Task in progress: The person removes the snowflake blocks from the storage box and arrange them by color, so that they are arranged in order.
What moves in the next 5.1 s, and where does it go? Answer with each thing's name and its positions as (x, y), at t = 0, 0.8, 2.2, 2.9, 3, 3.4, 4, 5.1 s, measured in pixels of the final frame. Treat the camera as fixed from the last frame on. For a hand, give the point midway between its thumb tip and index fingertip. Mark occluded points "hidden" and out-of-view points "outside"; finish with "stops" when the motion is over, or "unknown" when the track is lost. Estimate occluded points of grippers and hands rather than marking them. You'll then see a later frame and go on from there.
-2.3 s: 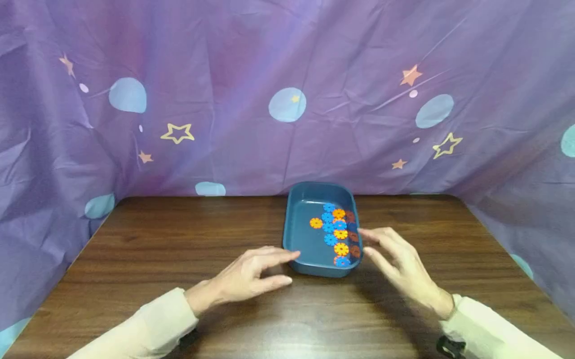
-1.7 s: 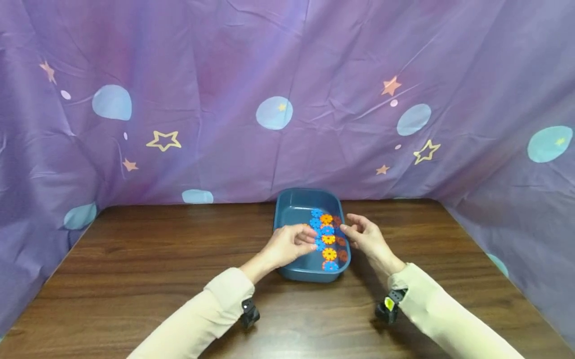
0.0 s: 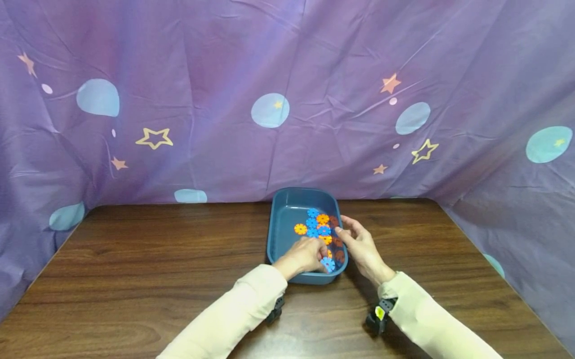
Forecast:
blue snowflake block: (328, 264) (330, 250) (252, 214) (240, 228) stops
left hand: (333, 263) (334, 248) (261, 211) (249, 223) stops

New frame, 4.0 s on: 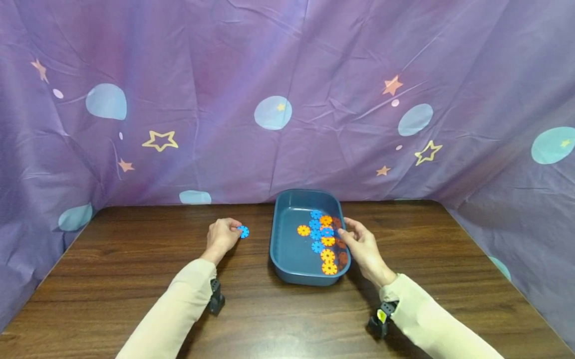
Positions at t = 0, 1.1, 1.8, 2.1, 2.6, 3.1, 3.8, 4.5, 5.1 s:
left hand: (250, 227) (250, 227) (283, 211) (313, 217) (323, 234) (325, 240) stops

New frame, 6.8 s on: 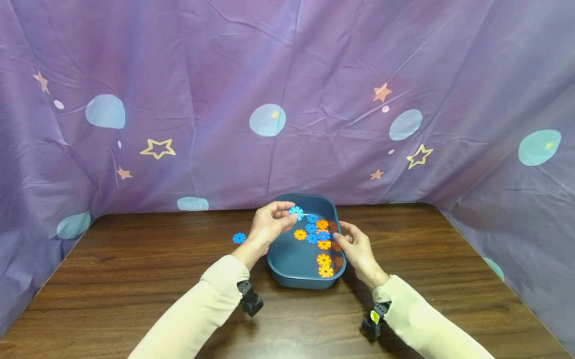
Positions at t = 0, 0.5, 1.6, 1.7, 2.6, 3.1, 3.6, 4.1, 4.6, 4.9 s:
blue snowflake block: (296, 213) (258, 213) (222, 237) stops
left hand: (303, 211) (267, 211) (232, 234) (232, 235) (230, 236) (229, 232) (269, 218) (312, 221) (322, 228) (323, 228)

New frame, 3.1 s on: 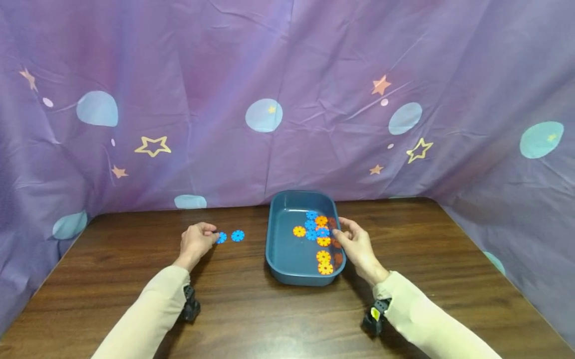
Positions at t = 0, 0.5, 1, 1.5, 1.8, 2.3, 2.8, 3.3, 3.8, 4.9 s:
left hand: (227, 230) (268, 216) (311, 218) (321, 224) (322, 225) (320, 231) (318, 232) (318, 234) (318, 234) (322, 223)

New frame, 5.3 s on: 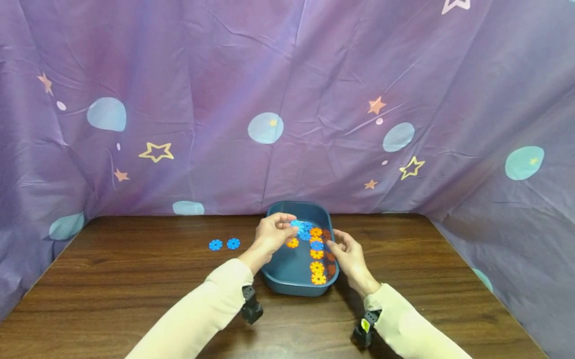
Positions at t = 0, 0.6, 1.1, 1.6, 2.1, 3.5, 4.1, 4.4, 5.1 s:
blue snowflake block: (297, 226) (248, 221) (207, 235) (197, 242) stops
left hand: (304, 223) (256, 217) (216, 230) (206, 237) (207, 240) (206, 243) (209, 232) (234, 224) (306, 224)

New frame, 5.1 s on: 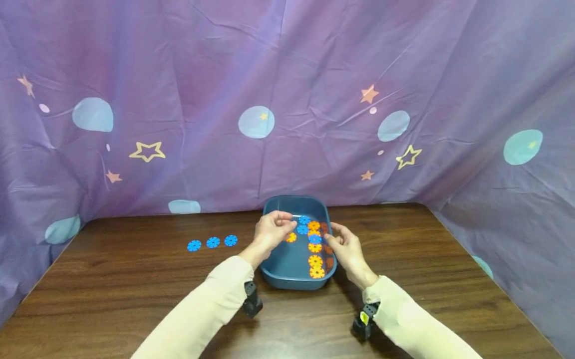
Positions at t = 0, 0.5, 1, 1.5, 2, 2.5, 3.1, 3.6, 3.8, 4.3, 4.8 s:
blue snowflake block: (314, 239) (314, 239) (314, 239) (315, 238) (315, 239) (315, 240) (316, 233) (312, 224) (305, 221) (277, 216) (237, 223)
left hand: (302, 219) (318, 227) (319, 233) (321, 234) (321, 237) (320, 237) (323, 229) (319, 219) (311, 217) (283, 214) (244, 219)

